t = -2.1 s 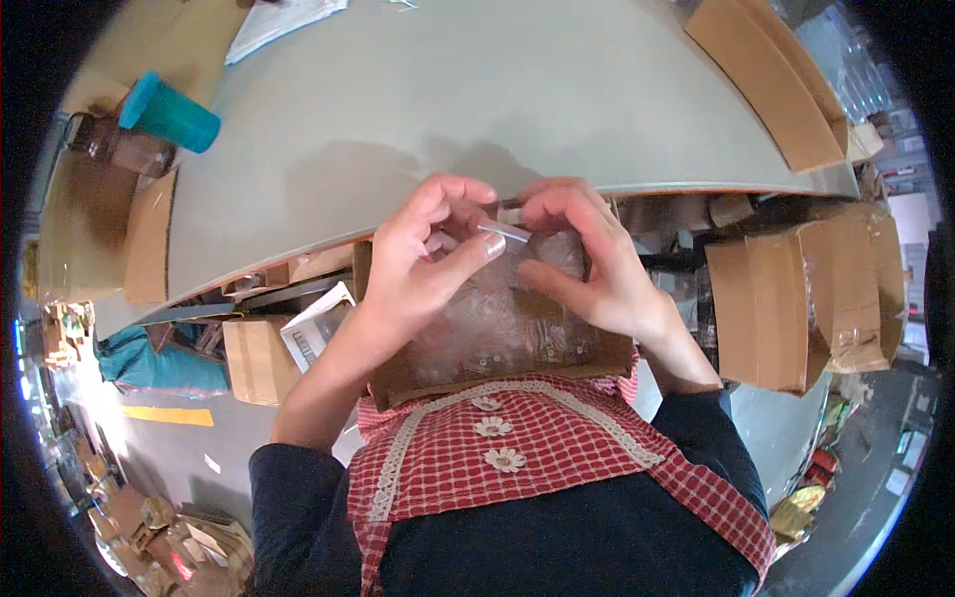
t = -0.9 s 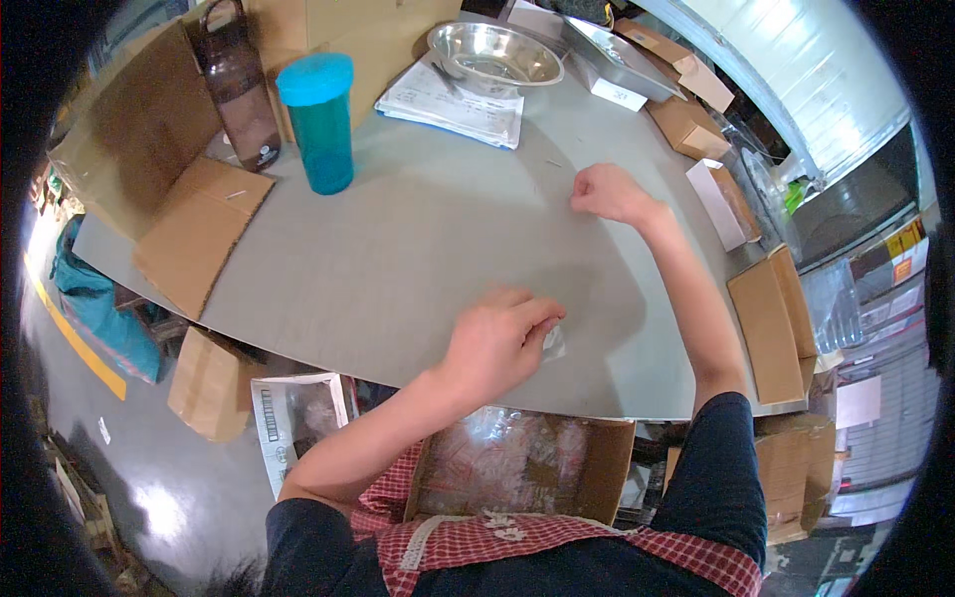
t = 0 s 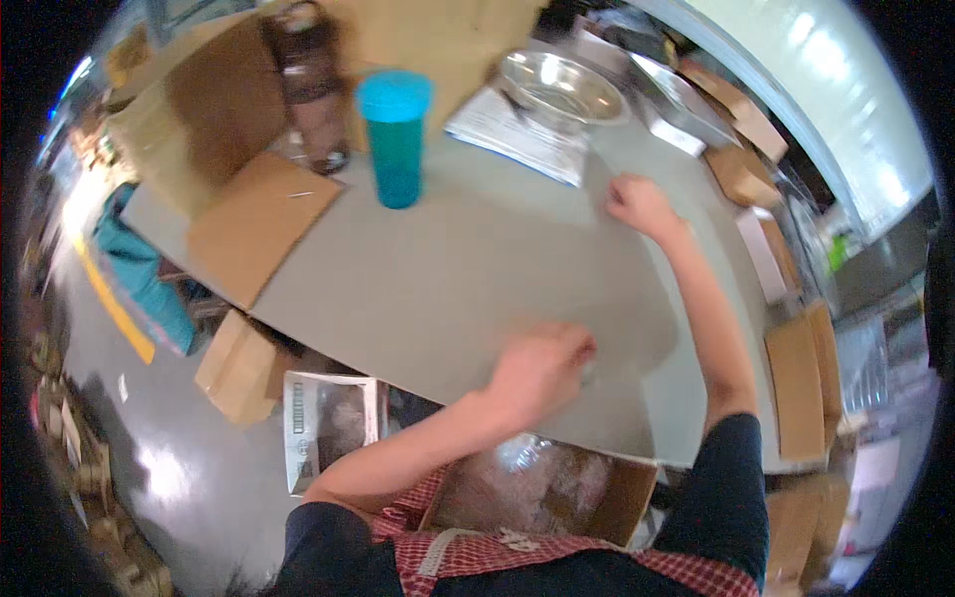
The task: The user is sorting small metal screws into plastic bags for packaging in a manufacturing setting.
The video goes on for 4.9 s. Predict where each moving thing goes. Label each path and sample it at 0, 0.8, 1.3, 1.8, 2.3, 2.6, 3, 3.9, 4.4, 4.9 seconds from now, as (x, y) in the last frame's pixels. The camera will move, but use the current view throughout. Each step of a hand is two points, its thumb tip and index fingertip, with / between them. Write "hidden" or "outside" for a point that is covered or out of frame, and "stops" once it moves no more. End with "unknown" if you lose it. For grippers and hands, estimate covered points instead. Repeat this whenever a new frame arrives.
small clear zip bag: (586, 367) (625, 398) (649, 417) (659, 436) (637, 444) (633, 450) (671, 471) hidden hidden hidden
small bunch of metal screws: hidden hidden (704, 431) (695, 459) (656, 469) (653, 477) (693, 495) hidden hidden hidden
left hand: (581, 360)/(585, 348) (643, 382)/(615, 373) (654, 439)/(652, 411) (656, 444)/(656, 418) (639, 424)/(636, 414) (639, 422)/(634, 418) (655, 446)/(645, 442) (380, 359)/(341, 322) (706, 384)/(706, 327) (200, 417)/(186, 398)
right hand: (615, 205)/(621, 201) (685, 349)/(689, 345) (679, 416)/(687, 403) (677, 442)/(683, 435) (659, 434)/(662, 424) (657, 436)/(649, 432) (687, 471)/(676, 478) (743, 398)/(752, 384) (727, 400)/(758, 377) (719, 405)/(737, 380)

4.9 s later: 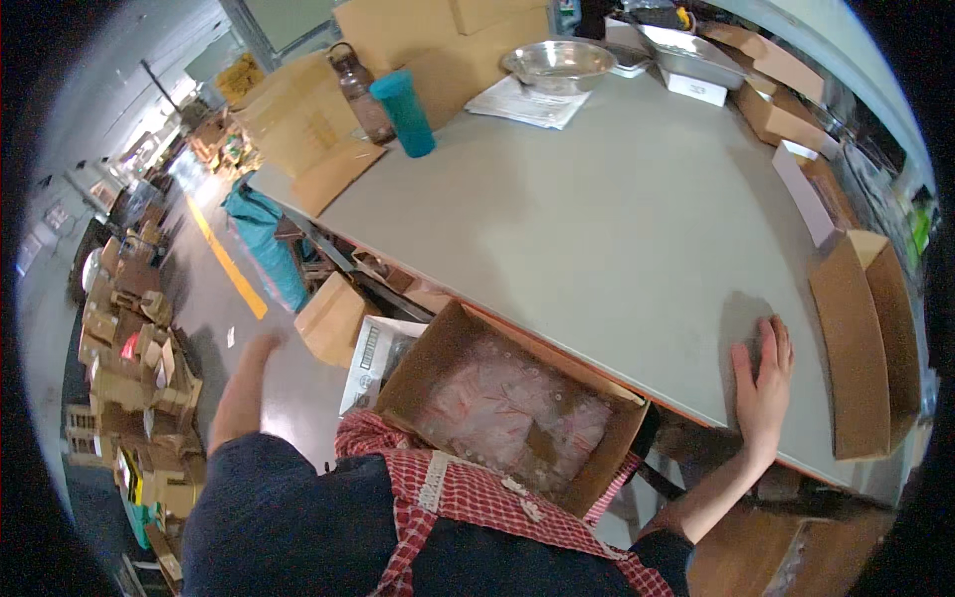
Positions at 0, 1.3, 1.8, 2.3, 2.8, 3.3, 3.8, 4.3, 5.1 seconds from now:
empty brown cardboard box: (865, 343) (861, 320) (900, 397) (891, 406) (891, 406) (882, 456) hidden (908, 336) (908, 336)
large clear plastic tub: hidden hidden hidden hidden hidden hidden (866, 193) (754, 218) (764, 229)
large translucent plastic bag: hidden hidden hidden hidden hidden hidden (858, 213) (750, 234) (554, 253)
left hand: (335, 323)/(330, 311) (503, 223)/(517, 211) (497, 221)/(511, 209) (507, 226)/(524, 211) unknown
right hand: (759, 362)/(787, 334) (833, 452)/(853, 423) unknown

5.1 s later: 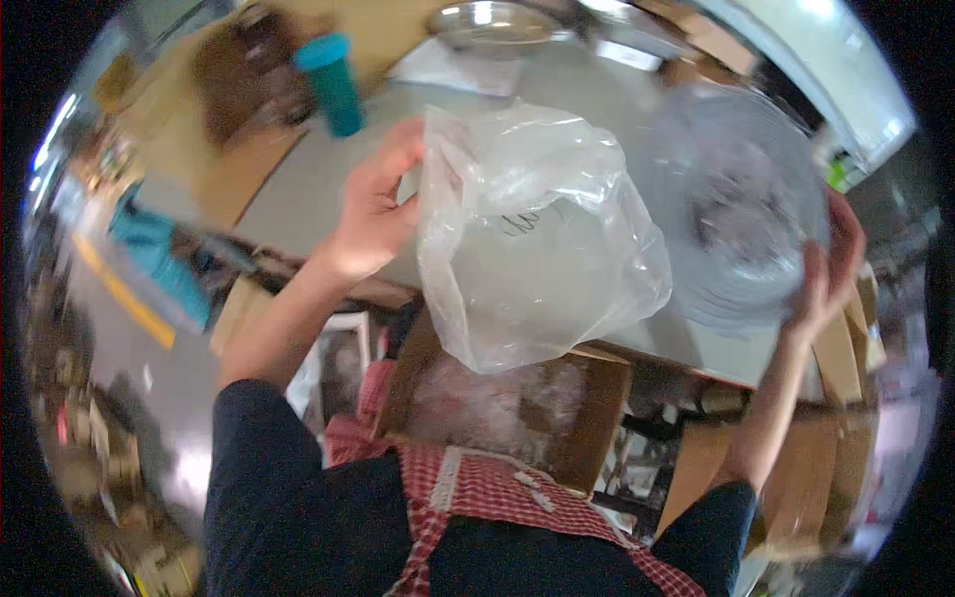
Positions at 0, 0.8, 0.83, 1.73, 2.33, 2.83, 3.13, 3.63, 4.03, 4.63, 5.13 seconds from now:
large clear plastic tub: (731, 206) (755, 203) (756, 202) (738, 177) (760, 155) (763, 152) (787, 156) (813, 175) (851, 264) (766, 489) (640, 479)
pile of bagged screws: (743, 209) (764, 225) (765, 223) (749, 218) (740, 188) (725, 189) (721, 197) (710, 209) stops
left hand: (454, 200)/(462, 160) (269, 348)/(264, 333) (262, 327)/(258, 312) (674, 95)/(670, 116) (647, 114)/(658, 135) (644, 123)/(655, 143) (661, 112)/(674, 131) (691, 109)/(700, 136) (756, 126)/(759, 148) (749, 537)/(747, 523) (592, 505)/(599, 503)
right hand: (816, 242)/(843, 203) (846, 230)/(854, 202) (846, 233)/(855, 204) (791, 253)/(785, 252) (831, 104)/(852, 136) (839, 94)/(853, 126) (867, 97)/(879, 126) (894, 123)/(907, 155) (928, 315)/(928, 322) (663, 570)/(649, 569) (625, 528)/(610, 540)

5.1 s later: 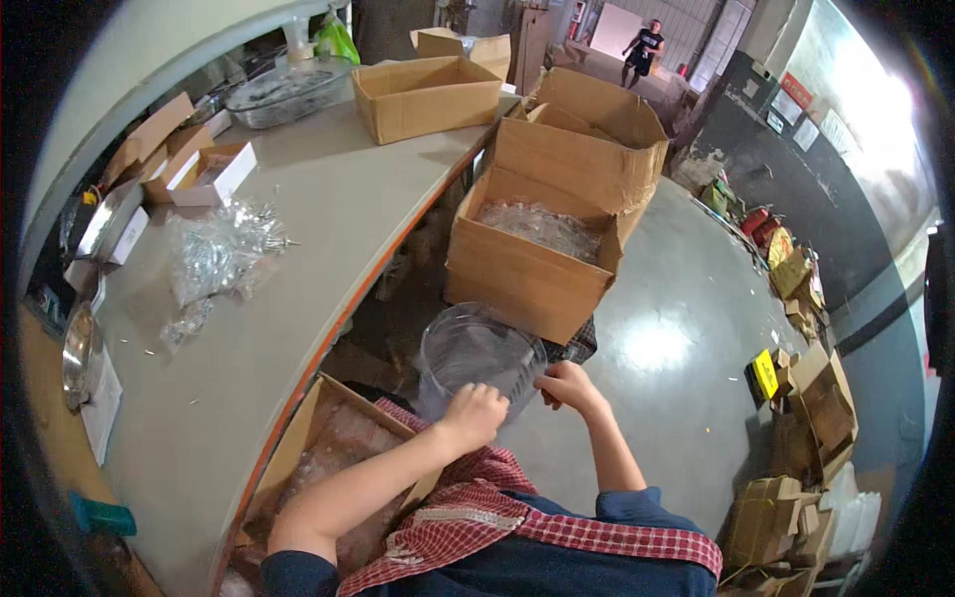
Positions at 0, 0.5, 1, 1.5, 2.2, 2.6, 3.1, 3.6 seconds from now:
large clear plastic tub: (477, 363) (470, 385) (469, 396) (458, 388) (453, 369) (453, 369) (453, 369) hidden
single metal screw: (194, 400) (194, 400) (194, 400) (194, 400) (194, 400) (172, 379) (144, 350) (129, 381)
single metal screw: (149, 352) (149, 352) (149, 352) (149, 352) (149, 352) (153, 353) (159, 354) (162, 380)
left hand: (489, 420)/(491, 411) (411, 447)/(416, 431) (352, 484)/(338, 466) (331, 478)/(335, 462) (169, 425)/(161, 411) (127, 342)/(124, 347) (141, 353)/(141, 350) (151, 390)/(139, 382)
right hand: (533, 381)/(546, 396) (518, 380)/(519, 391) (495, 407)/(499, 412) (476, 378)/(472, 376) (213, 388)/(203, 375) (184, 373)/(185, 366) (161, 350)/(153, 344) (154, 380)/(129, 358)

